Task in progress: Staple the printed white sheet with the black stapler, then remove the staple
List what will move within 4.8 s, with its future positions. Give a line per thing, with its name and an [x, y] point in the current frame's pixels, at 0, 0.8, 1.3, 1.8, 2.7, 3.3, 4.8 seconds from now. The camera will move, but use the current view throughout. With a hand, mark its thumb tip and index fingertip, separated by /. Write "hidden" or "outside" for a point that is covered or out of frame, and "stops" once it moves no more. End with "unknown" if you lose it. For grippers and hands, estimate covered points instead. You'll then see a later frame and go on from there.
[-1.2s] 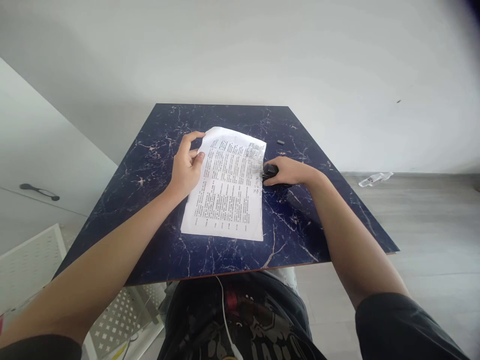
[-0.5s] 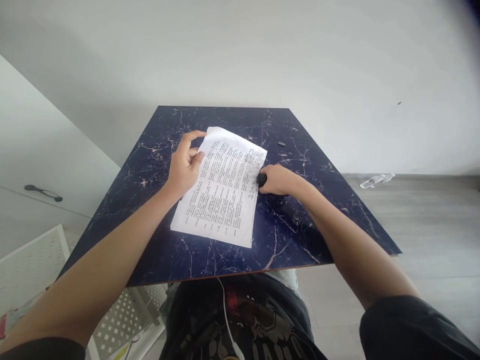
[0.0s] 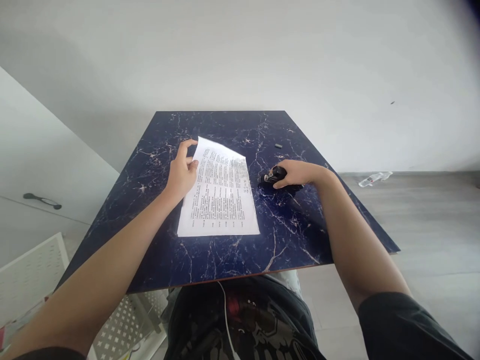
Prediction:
printed white sheet: [219, 191] [229, 197] [231, 198] [231, 198] [286, 195] [286, 195] [191, 205]
black stapler: [280, 179] [264, 164] [231, 182] [236, 185] [296, 185] [296, 185] [187, 187]
left hand: [199, 163]/[198, 145] [229, 195]/[231, 178] [228, 200]/[231, 177] [227, 199]/[231, 177] [179, 147]/[189, 151] [154, 146]/[162, 151] [118, 150]/[124, 151]
right hand: [274, 188]/[277, 183] [260, 172]/[263, 168] [231, 191]/[233, 186] [242, 194]/[235, 185] [312, 153]/[300, 154] [266, 159]/[264, 145] [197, 198]/[194, 189]

